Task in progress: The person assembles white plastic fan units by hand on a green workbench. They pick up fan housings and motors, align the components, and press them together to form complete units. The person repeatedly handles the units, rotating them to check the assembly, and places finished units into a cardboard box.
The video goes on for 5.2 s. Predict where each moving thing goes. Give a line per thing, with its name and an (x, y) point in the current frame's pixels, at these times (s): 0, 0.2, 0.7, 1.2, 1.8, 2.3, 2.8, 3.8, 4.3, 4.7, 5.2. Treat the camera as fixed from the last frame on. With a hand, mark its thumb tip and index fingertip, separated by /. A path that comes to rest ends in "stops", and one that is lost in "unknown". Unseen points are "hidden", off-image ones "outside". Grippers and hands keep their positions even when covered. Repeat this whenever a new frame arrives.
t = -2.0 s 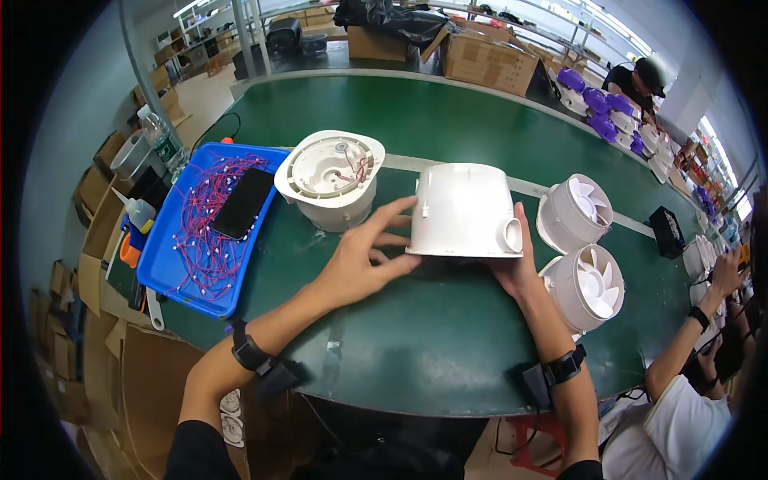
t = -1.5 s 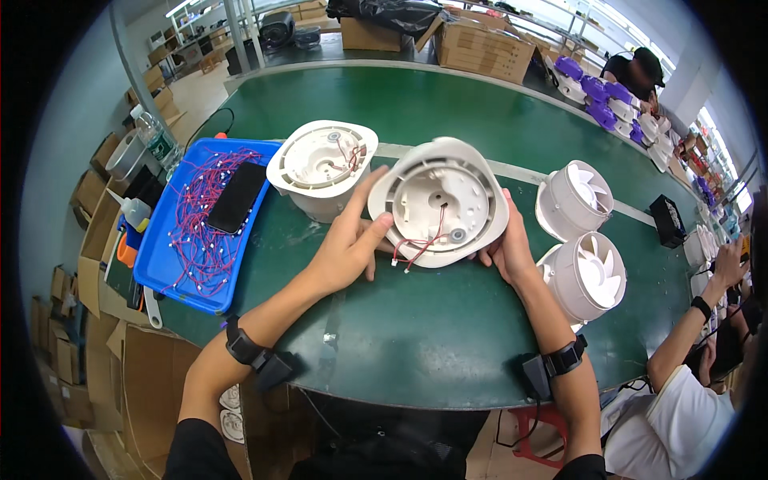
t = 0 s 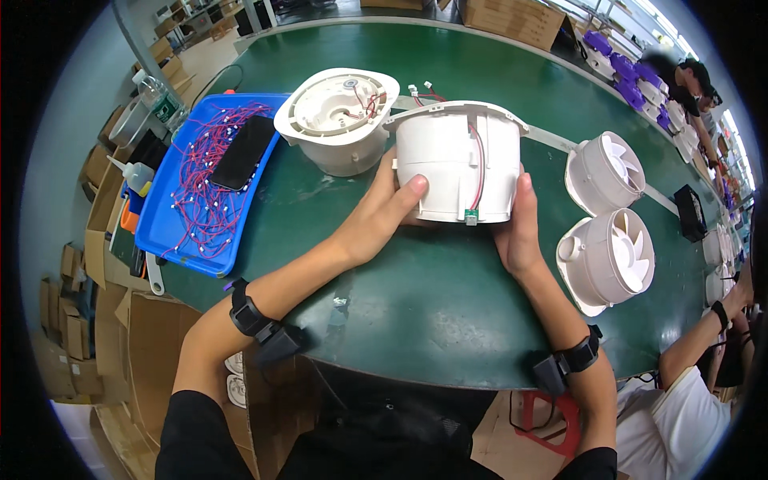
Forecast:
white plastic fan unit: (458, 163) (459, 164) (462, 161) (462, 163) (496, 163) (493, 161) (492, 164) (489, 164) (459, 182) (471, 181) (486, 174)
left hand: (421, 174)/(416, 146) (425, 179)/(415, 147) (403, 158)/(401, 151) (416, 163)/(407, 151) (428, 196)/(423, 145) (402, 218)/(424, 143) (399, 221)/(422, 143) (401, 220)/(422, 140) (425, 186)/(402, 129) (418, 183)/(413, 134) (431, 202)/(422, 133)
right hand: (523, 172)/(493, 149) (505, 183)/(495, 150) (512, 177)/(489, 155) (521, 178)/(490, 153) (558, 165)/(517, 147) (557, 162)/(514, 142) (557, 162)/(515, 144) (553, 161)/(508, 144) (527, 163)/(488, 147) (541, 170)/(489, 153) (556, 161)/(505, 144)

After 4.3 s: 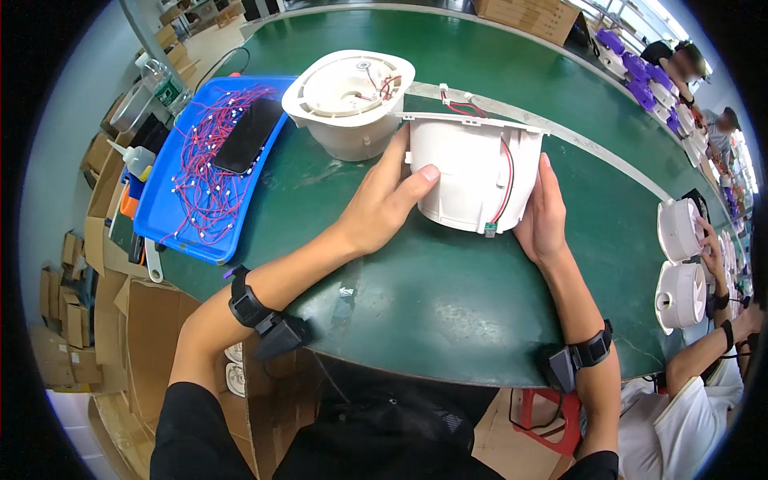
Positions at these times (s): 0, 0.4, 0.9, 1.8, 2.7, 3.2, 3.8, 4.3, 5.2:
white plastic fan unit: (473, 170) (485, 170) (502, 163) (501, 166) (473, 181) (470, 177) (468, 176) (481, 187) (485, 213)
left hand: (439, 172)/(415, 113) (432, 168)/(426, 119) (445, 189)/(436, 118) (445, 189)/(435, 119) (437, 184)/(428, 121) (437, 188)/(429, 126) (436, 181)/(425, 125) (438, 195)/(423, 127) (405, 181)/(400, 140)
right hand: (543, 154)/(502, 136) (558, 162)/(503, 143) (573, 153)/(520, 134) (572, 153)/(518, 135) (538, 182)/(502, 146) unknown

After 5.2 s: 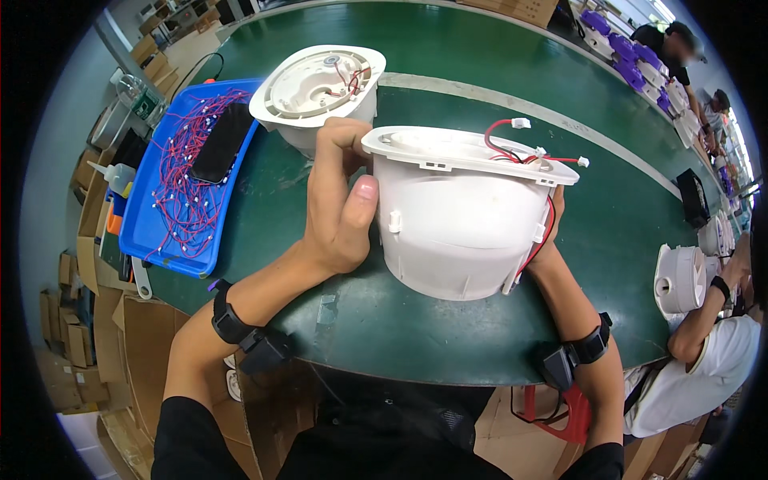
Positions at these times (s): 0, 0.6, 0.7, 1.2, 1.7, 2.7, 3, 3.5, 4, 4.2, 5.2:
white plastic fan unit: (466, 210) (493, 159) (497, 147) (498, 146) (479, 181) (477, 179) (474, 170) (491, 183) (536, 182) (599, 160) (598, 155)
white plastic fan unit: (318, 98) (318, 98) (318, 98) (318, 98) (318, 98) (318, 98) (318, 98) (318, 98) (318, 98) (318, 98) (361, 104)
left hand: (374, 182)/(370, 137) (411, 204)/(412, 149) (420, 210)/(434, 153) (417, 208)/(457, 167) (439, 232)/(460, 156) (397, 165)/(416, 211) (401, 178)/(411, 159) (424, 193)/(429, 141) (399, 181)/(408, 144) (409, 186)/(424, 160) (329, 97)/(318, 81)

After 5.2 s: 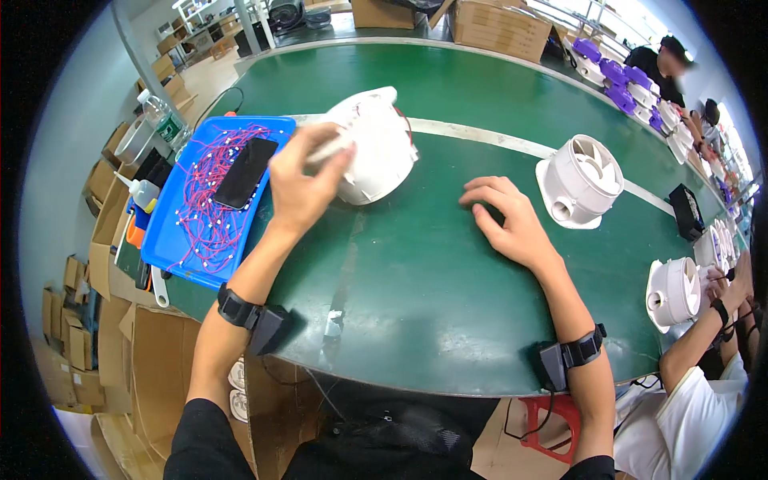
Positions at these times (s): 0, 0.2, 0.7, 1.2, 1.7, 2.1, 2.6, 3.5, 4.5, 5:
white plastic fan unit: (366, 146) (388, 166) (436, 187) (437, 174) (452, 188) (454, 204) (454, 213) (448, 206) (428, 196) (442, 185)
left hand: (339, 141)/(330, 126) (327, 136)/(338, 131) (359, 155)/(378, 168) (354, 165)/(376, 163) (396, 207)/(394, 146) (419, 236)/(398, 149) (426, 244)/(394, 154) (404, 190)/(405, 158) (423, 233)/(381, 135) (391, 171)/(382, 147)
right hand: (477, 213)/(469, 196) (454, 244)/(464, 161) (482, 220)/(469, 169) (512, 173)/(456, 182) (520, 175)/(470, 174) (523, 177)/(470, 179) (521, 184)/(470, 185) (518, 179)/(479, 171) (506, 179)/(481, 164) (471, 208)/(491, 142)

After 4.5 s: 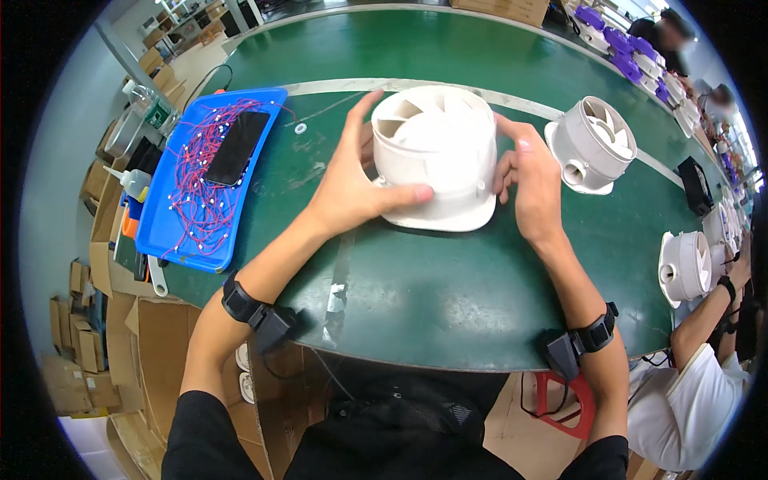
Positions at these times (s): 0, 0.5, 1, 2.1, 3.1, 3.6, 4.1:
white plastic fan unit: (434, 157) (448, 145) (442, 135) (403, 131) (423, 125) (485, 179) (439, 159)
left hand: (431, 196)/(380, 95) (393, 131)/(382, 108) (370, 115)/(394, 125) (314, 121)/(395, 119) (390, 170)/(355, 84) (406, 192)/(419, 125) (424, 186)/(400, 119)
right hand: (519, 137)/(491, 123) (481, 169)/(500, 99) (474, 206)/(497, 100) (468, 216)/(485, 132) (478, 159)/(441, 141) (546, 137)/(512, 130) (496, 153)/(529, 96)

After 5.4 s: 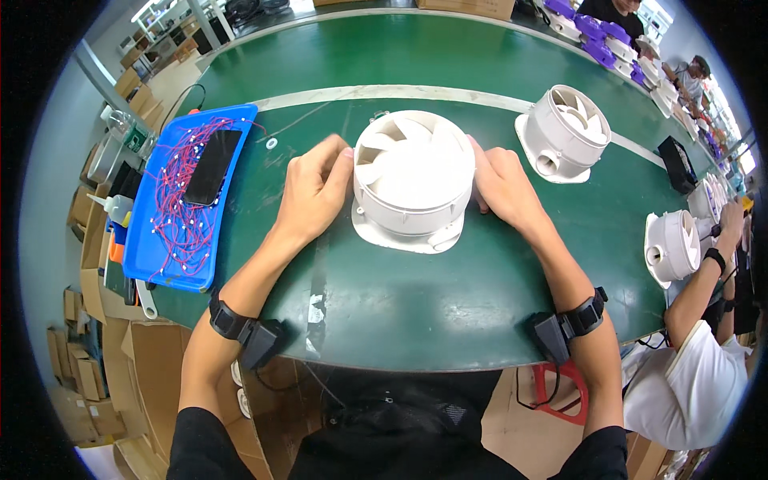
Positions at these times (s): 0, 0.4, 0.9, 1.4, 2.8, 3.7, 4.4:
white plastic fan unit: (412, 181) (404, 183) (409, 180) (428, 183) (593, 227) (518, 289) hidden
left hand: (346, 154)/(345, 165) (369, 227)/(375, 128) (371, 217)/(361, 116) (387, 239)/(370, 127) (497, 282)/(530, 256) (211, 384)/(220, 373) (264, 392)/(251, 386)
right hand: (467, 140)/(481, 193) (470, 140)/(458, 138) (470, 143)/(459, 147) (482, 183)/(471, 171) (349, 391)/(379, 381) (378, 344)/(406, 347) (354, 299)/(407, 307)

